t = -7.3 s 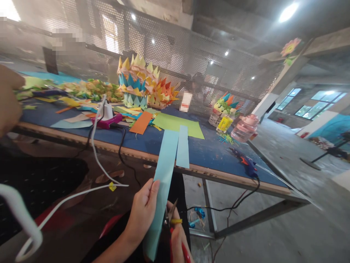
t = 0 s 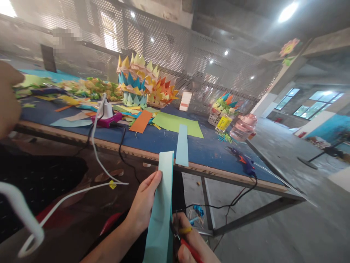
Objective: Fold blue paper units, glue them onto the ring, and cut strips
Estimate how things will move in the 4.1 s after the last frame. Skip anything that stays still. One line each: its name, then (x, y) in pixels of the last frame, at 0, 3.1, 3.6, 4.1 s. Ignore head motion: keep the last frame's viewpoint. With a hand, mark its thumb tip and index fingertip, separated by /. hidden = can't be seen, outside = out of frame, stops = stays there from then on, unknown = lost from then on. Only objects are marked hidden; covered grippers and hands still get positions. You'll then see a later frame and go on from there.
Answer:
light blue paper strip: (162, 207) (169, 207) (172, 205) (171, 205)
left hand: (166, 173)/(166, 174) (176, 173)/(176, 177) (180, 175)/(180, 179) (181, 175)/(182, 179)

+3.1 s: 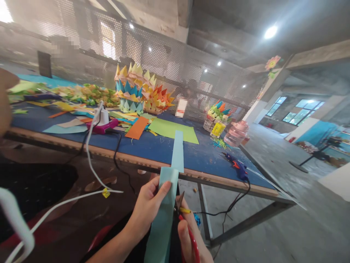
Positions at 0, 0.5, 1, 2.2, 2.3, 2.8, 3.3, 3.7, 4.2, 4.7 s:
red and yellow handled scissors: hidden hidden hidden (183, 223) (185, 219) (206, 210) (207, 210) (207, 215) (204, 218) (196, 222)
light blue paper strip: (164, 215) (167, 213) (166, 212) (164, 201) (166, 201) (189, 197) (191, 197) (189, 199) (184, 200) (199, 206)
left hand: (171, 180)/(171, 184) (175, 182)/(175, 186) (175, 181)/(177, 186) (168, 157)/(170, 163) (170, 154)/(172, 161) (177, 127)/(175, 129) (176, 125)/(172, 120) (178, 185)/(176, 183) (180, 190)/(185, 193) (182, 210)/(188, 188)

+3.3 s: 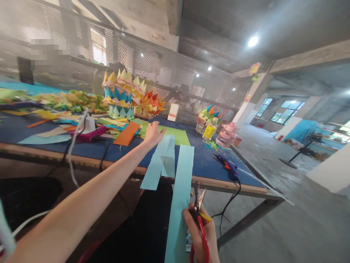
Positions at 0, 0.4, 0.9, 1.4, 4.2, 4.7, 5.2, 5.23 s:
red and yellow handled scissors: (197, 213) (197, 219) (193, 222) (185, 228) hidden hidden (166, 245) (166, 245)
light blue paper strip: (181, 202) (178, 204) (173, 205) (188, 210) (156, 182) (160, 185) (157, 186) (157, 186)
left hand: (166, 129)/(163, 124) (167, 191)/(165, 188) (167, 195)/(174, 198) (168, 217)/(177, 193) (162, 181)/(163, 179) (166, 197)/(165, 205) (164, 204)/(159, 215) (164, 204)/(159, 215)
right hand: (185, 210)/(186, 214) (182, 214)/(184, 220) (179, 222)/(179, 217) (172, 234)/(172, 224) unknown

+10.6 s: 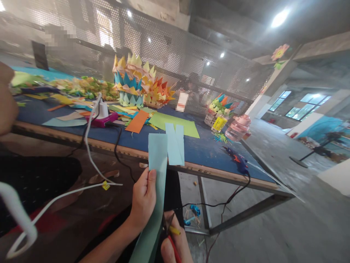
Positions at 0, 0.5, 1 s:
red and yellow handled scissors: hidden (171, 227) (171, 238)
left hand: (155, 170)/(159, 176) (160, 174)/(156, 188) (154, 169)/(155, 182)

